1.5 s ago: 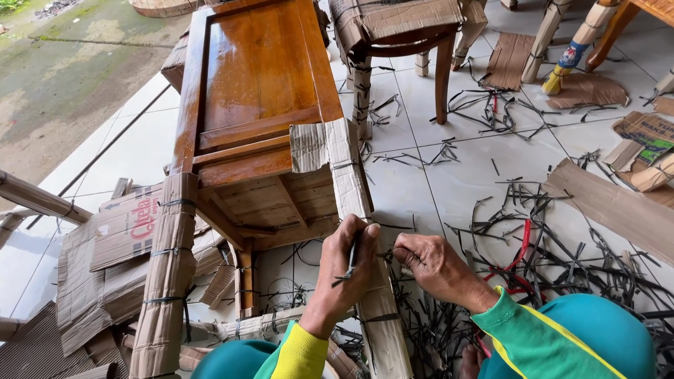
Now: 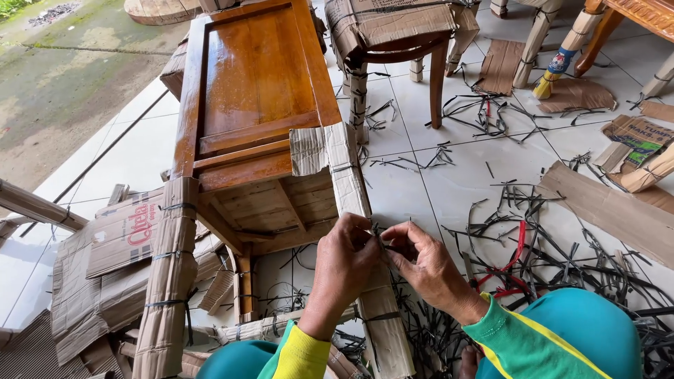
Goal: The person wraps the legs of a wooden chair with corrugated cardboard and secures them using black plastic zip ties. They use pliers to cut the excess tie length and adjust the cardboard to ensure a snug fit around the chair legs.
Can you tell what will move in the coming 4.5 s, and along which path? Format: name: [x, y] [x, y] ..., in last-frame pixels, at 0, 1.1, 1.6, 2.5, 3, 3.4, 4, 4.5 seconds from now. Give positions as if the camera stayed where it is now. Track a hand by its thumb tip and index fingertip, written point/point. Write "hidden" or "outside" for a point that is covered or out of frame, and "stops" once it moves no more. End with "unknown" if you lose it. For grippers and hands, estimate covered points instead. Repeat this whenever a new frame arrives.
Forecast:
black plastic tie strip: [379, 238] [368, 245] [370, 250] [371, 248] [371, 256] stops
left hand: [373, 242]/[370, 233] [364, 257]/[355, 213] [358, 257]/[355, 214] [371, 251]/[364, 254] [357, 263]/[354, 276] [367, 256]/[367, 274] [362, 253]/[355, 274] [353, 260]/[351, 274]
right hand: [385, 252]/[381, 239] [378, 253]/[370, 242] [378, 249]/[376, 244] [376, 244]/[371, 249] [391, 239]/[397, 251] [390, 243]/[394, 253] [387, 242]/[391, 254] [393, 239]/[401, 252]

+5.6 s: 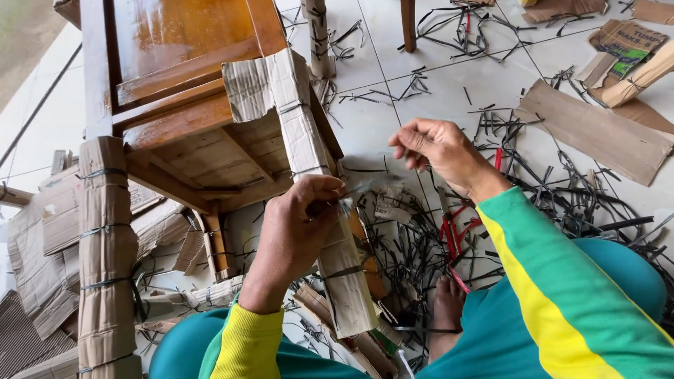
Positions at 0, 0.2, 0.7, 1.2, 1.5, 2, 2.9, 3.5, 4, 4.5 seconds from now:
black plastic tie strip: [350, 194] [325, 175] [314, 180] [300, 185] [300, 187] [304, 186] [227, 200] hidden hidden hidden
red utility knife: [450, 232] [450, 232] [442, 228] [439, 155] [435, 230] [397, 264] [440, 198] [468, 219] hidden hidden
left hand: [336, 211]/[341, 183] [335, 195]/[338, 182] [325, 194]/[314, 202] [319, 201]/[309, 210] [319, 201]/[308, 209] [324, 199]/[311, 206] [257, 201]/[258, 230] [234, 235]/[246, 248] [228, 242]/[222, 231] [205, 272]/[208, 269]
right hand: [401, 132]/[393, 145] [441, 182]/[441, 194] [440, 241]/[445, 245] [453, 155]/[458, 176] [445, 213]/[439, 188] [415, 223]/[412, 197] [441, 203]/[455, 197] [483, 220]/[486, 219] [452, 207]/[457, 206] [401, 189]/[403, 198]

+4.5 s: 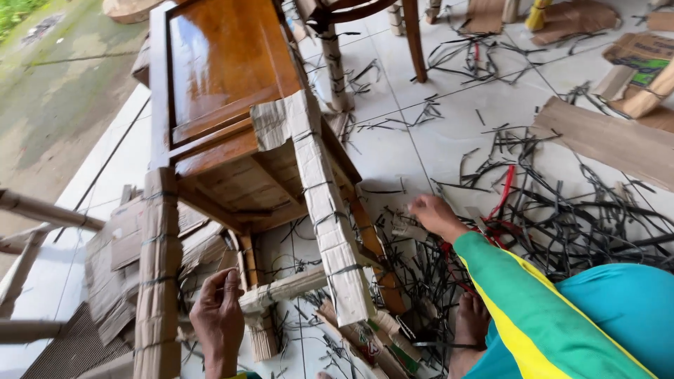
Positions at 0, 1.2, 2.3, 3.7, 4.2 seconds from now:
varnished wooden chair: [240, 147] [227, 155] [211, 159] [188, 188] [220, 197]
left hand: [234, 274]/[237, 272] [174, 256]/[152, 267] [158, 274]/[147, 286] [182, 331]/[161, 345] [241, 326]/[221, 339]
right hand: [410, 206]/[413, 214] [289, 190]/[311, 173] [288, 180]/[298, 171] [291, 239]/[297, 233] [336, 207]/[355, 188]

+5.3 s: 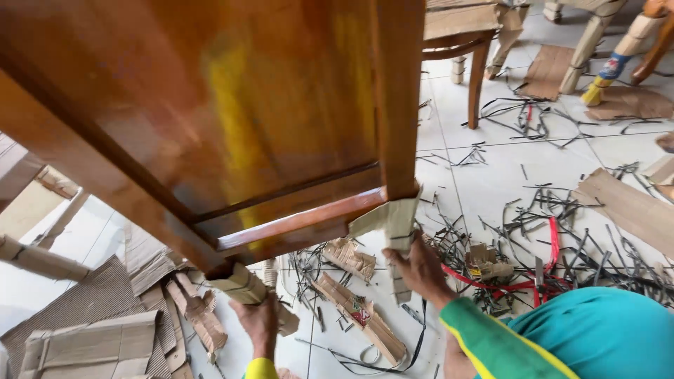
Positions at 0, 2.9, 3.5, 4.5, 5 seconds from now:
varnished wooden chair: [300, 216] [316, 210] [317, 217] [315, 162] [332, 139]
left hand: [271, 295]/[243, 290] [275, 342]/[249, 353] [292, 313]/[279, 307] [241, 266]/[237, 264] [245, 232]/[240, 230]
right hand: [387, 251]/[398, 237] [454, 202]/[442, 208] [438, 229]/[426, 230] [434, 256]/[428, 256] [435, 221]/[430, 222]

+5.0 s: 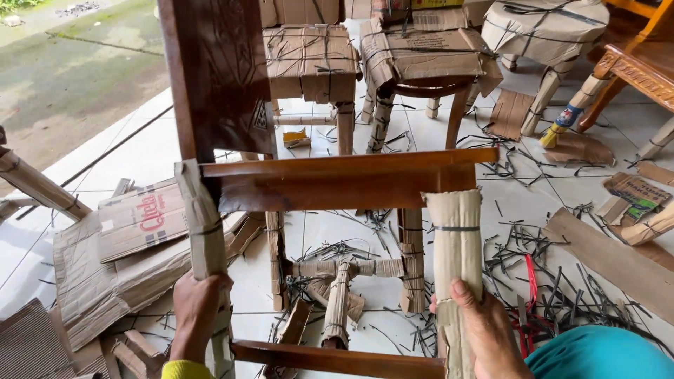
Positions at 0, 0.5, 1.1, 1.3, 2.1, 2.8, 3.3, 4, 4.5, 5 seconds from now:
varnished wooden chair: [332, 179] [337, 166] [339, 186] [337, 186] [333, 185] [323, 181] [334, 181] stops
notched brown cardboard piece: [142, 356] [142, 356] [142, 356] [142, 356] [142, 356] [140, 376] outside hidden outside outside
left hand: [228, 287]/[222, 284] [234, 274]/[227, 272] [160, 329]/[191, 325] outside outside outside outside outside outside/[219, 350] [250, 371]/[254, 367]
right hand: [462, 284]/[445, 278] [460, 271]/[441, 271] [446, 313]/[455, 284] [455, 310]/[458, 282] [460, 309]/[460, 285] [464, 303]/[469, 269] [510, 311]/[509, 285] outside outside [347, 368]/[355, 303]

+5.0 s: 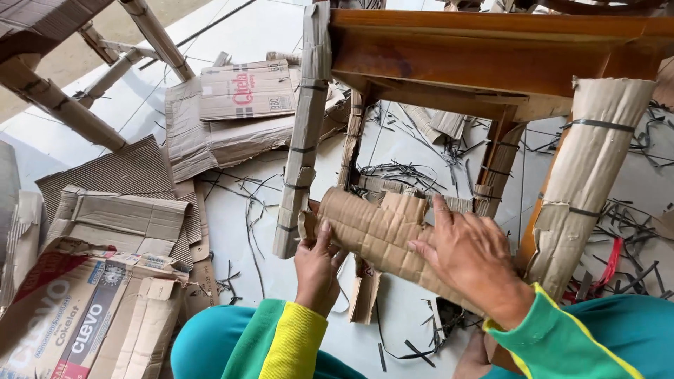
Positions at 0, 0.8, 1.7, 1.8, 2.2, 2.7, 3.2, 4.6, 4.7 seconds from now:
notched brown cardboard piece: [388, 240] [513, 222] [457, 246] [445, 244] [405, 209] [385, 136] [504, 109] [463, 194] [478, 178]
left hand: [324, 223]/[325, 223] [340, 212]/[357, 214] [374, 250]/[369, 210] [379, 254]/[389, 216] [371, 229]/[369, 222] [368, 242]/[354, 223] [359, 253]/[361, 221] [356, 239]/[360, 216] [359, 240]/[361, 217]
right hand: [412, 248]/[436, 197] [423, 247]/[413, 216] [403, 260]/[418, 235] [401, 258]/[418, 234] [405, 258]/[417, 233] [396, 261]/[417, 234] [397, 261]/[408, 210] [429, 248]/[423, 231] [429, 249]/[423, 235]

